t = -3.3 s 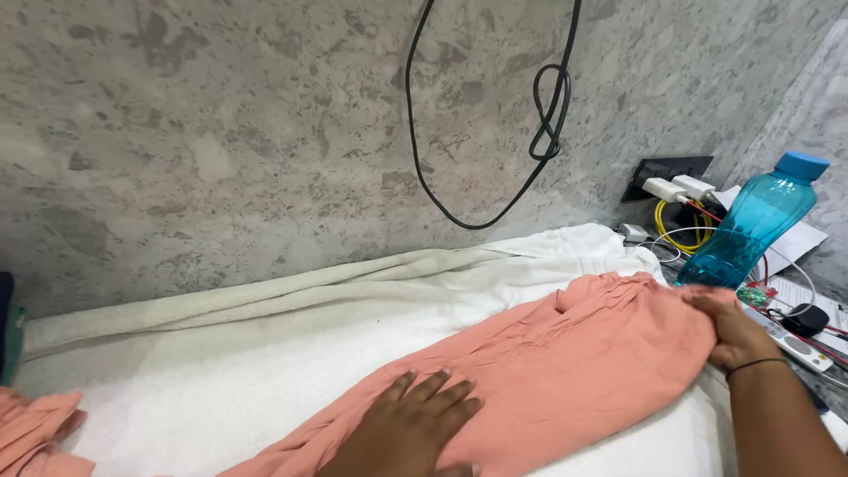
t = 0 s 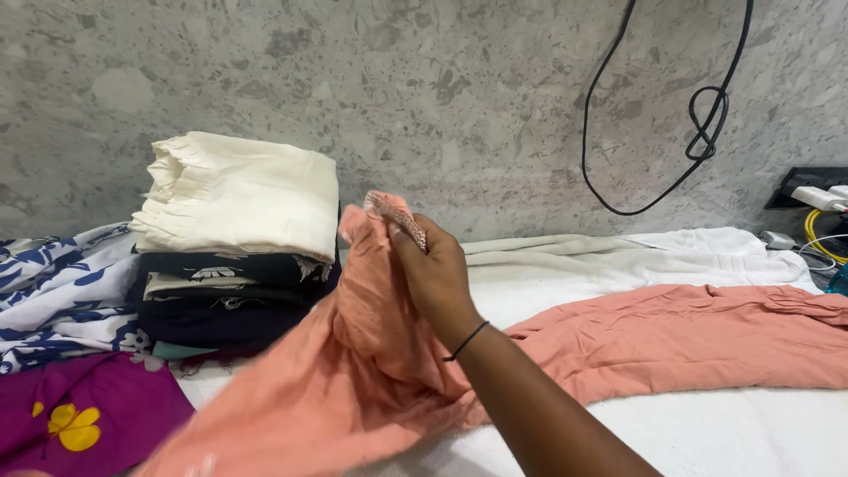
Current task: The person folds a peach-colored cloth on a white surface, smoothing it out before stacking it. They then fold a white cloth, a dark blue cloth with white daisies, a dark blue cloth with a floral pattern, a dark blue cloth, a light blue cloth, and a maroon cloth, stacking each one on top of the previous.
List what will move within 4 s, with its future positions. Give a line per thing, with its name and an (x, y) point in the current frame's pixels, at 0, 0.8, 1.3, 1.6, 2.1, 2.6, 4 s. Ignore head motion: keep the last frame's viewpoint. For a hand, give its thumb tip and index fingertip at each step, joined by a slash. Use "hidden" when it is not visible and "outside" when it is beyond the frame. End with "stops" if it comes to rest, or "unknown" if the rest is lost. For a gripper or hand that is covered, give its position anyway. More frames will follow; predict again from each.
peach-colored cloth: (450, 371) (644, 358) (605, 364) (651, 358) (700, 378) (680, 356) (621, 349)
left hand: (46, 464)/(88, 444) outside/(488, 464) (364, 434)/(368, 390) unknown
right hand: (380, 245)/(369, 243) (530, 335)/(526, 332) (597, 308)/(614, 292) (496, 311)/(513, 297) (624, 349)/(626, 334) (569, 400)/(542, 340) (638, 339)/(642, 309)

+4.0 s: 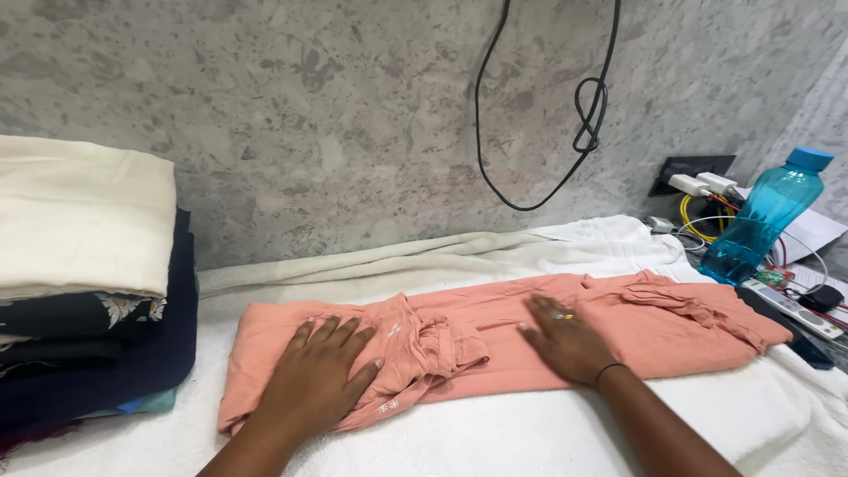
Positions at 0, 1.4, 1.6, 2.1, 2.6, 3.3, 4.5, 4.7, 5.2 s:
peach-colored cloth: (504, 342) (502, 347) (490, 345) (501, 349) (572, 349) (570, 344) (560, 344) (561, 343) (473, 346)
left hand: (375, 367)/(371, 326) (389, 392)/(372, 334) (375, 388)/(351, 330) (276, 358)/(242, 364) (450, 295)/(421, 275) (470, 377)/(441, 311) (380, 317)/(356, 338) (405, 328)/(396, 342) (295, 290)/(282, 289)
right hand: (522, 329)/(526, 298) (384, 318)/(394, 281) (366, 356)/(368, 326) (400, 352)/(395, 330) (520, 282)/(465, 299) (484, 302)/(481, 283) (460, 318)/(467, 308) (461, 316)/(466, 325) (393, 350)/(371, 333)

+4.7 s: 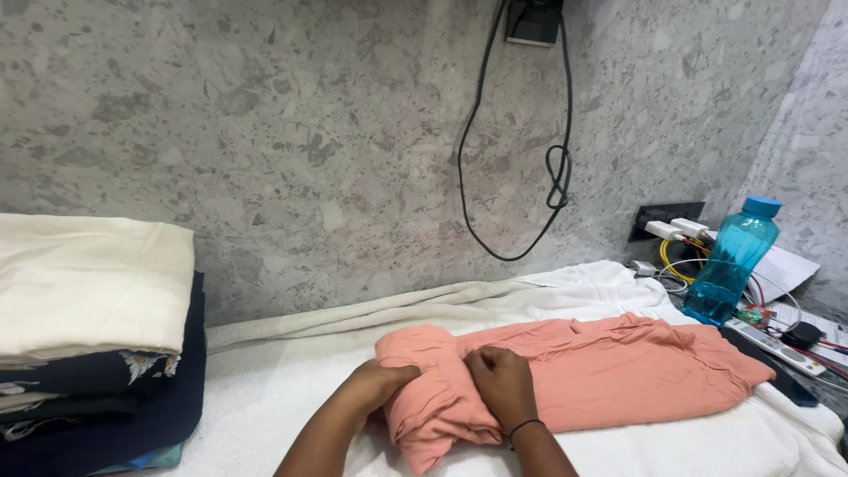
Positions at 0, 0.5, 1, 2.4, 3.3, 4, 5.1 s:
peach-colored cloth: (563, 378) (480, 382) (522, 377) (531, 374) (533, 382) (468, 382) (479, 396)
left hand: (417, 368)/(409, 383) (317, 335)/(303, 335) (428, 341)/(414, 332) (424, 357)/(386, 338) (412, 356)/(383, 371) (358, 341)/(339, 326) (446, 359)/(428, 329)
right hand: (468, 355)/(473, 365) (406, 387)/(386, 373) (467, 364)/(452, 361) (477, 355)/(484, 348) (456, 367)/(454, 353) (435, 379)/(416, 369) (467, 353)/(454, 354)

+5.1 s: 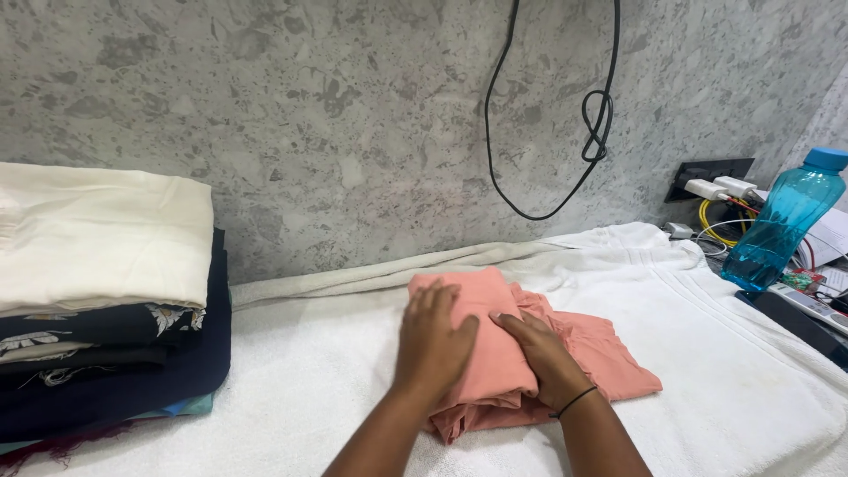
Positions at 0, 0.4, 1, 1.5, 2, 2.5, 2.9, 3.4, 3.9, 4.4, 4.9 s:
peach-colored cloth: (510, 358) (506, 356) (503, 355) (497, 351) (481, 347) (506, 349) (502, 359) (480, 359) (478, 355) (486, 372) (498, 367)
left hand: (477, 320)/(456, 289) (505, 360)/(474, 311) (440, 320)/(401, 322) (462, 310)/(441, 324) (462, 304)/(467, 290) (503, 341)/(491, 304) (506, 349)/(433, 293) (437, 314)/(451, 330) (406, 291)/(407, 307) (500, 349)/(477, 304) (450, 327)/(413, 294)
right hand: (499, 314)/(483, 315) (513, 313)/(509, 282) (494, 322)/(494, 308) (515, 313)/(507, 327) (506, 306)/(471, 329) (526, 323)/(520, 332) (530, 311)/(546, 294) (483, 411)/(485, 303) (478, 391)/(486, 298) (488, 327)/(478, 313) (499, 313)/(491, 312)

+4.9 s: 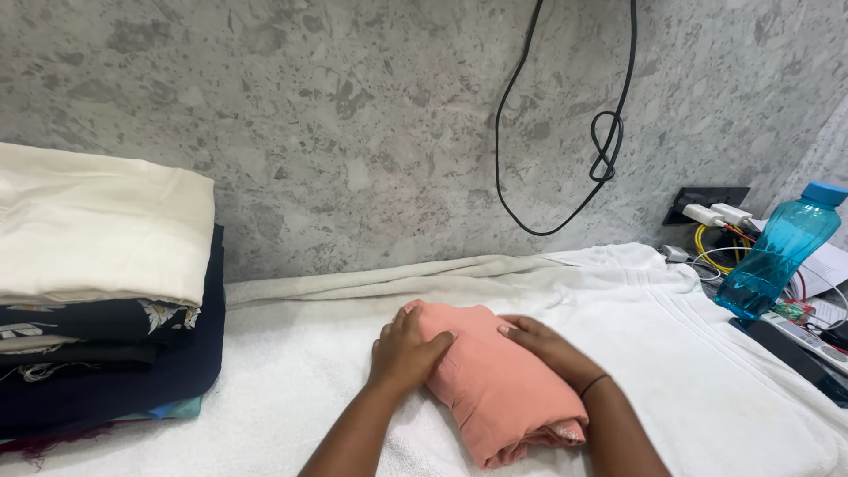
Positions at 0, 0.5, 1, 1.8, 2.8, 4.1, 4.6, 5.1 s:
peach-colored cloth: (497, 382) (495, 380) (477, 375) (457, 346) (457, 346) (457, 346) (444, 363) (443, 359)
left hand: (451, 337)/(415, 301) (424, 325)/(400, 296) (456, 349)/(427, 378) (384, 311)/(369, 320) (413, 291)/(396, 303) (456, 288)/(434, 248) (448, 326)/(432, 302) (433, 308)/(419, 276)
right hand: (502, 326)/(492, 325) (527, 311)/(508, 312) (503, 331)/(488, 347) (519, 325)/(527, 304) (502, 277)/(508, 314) (503, 261)/(488, 254) (446, 307)/(444, 300) (460, 291)/(446, 289)

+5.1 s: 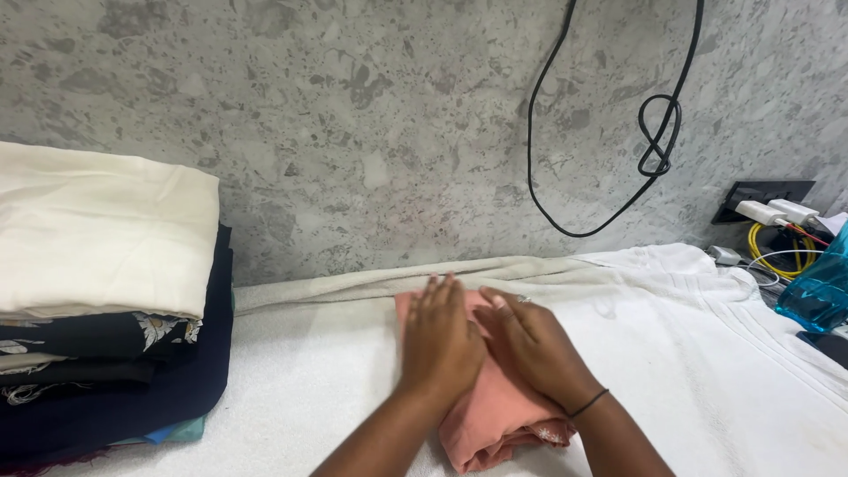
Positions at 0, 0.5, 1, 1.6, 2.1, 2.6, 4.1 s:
left hand: (468, 318)/(451, 282) (483, 333)/(450, 305) (493, 336)/(475, 284) (462, 311)/(426, 278) (482, 334)/(450, 303) (486, 338)/(470, 303) (459, 314)/(445, 308)
right hand: (501, 301)/(482, 297) (493, 322)/(486, 311) (491, 318)/(473, 311) (518, 305)/(513, 307) (498, 320)/(492, 313) (487, 317)/(470, 313) (482, 346)/(498, 296)

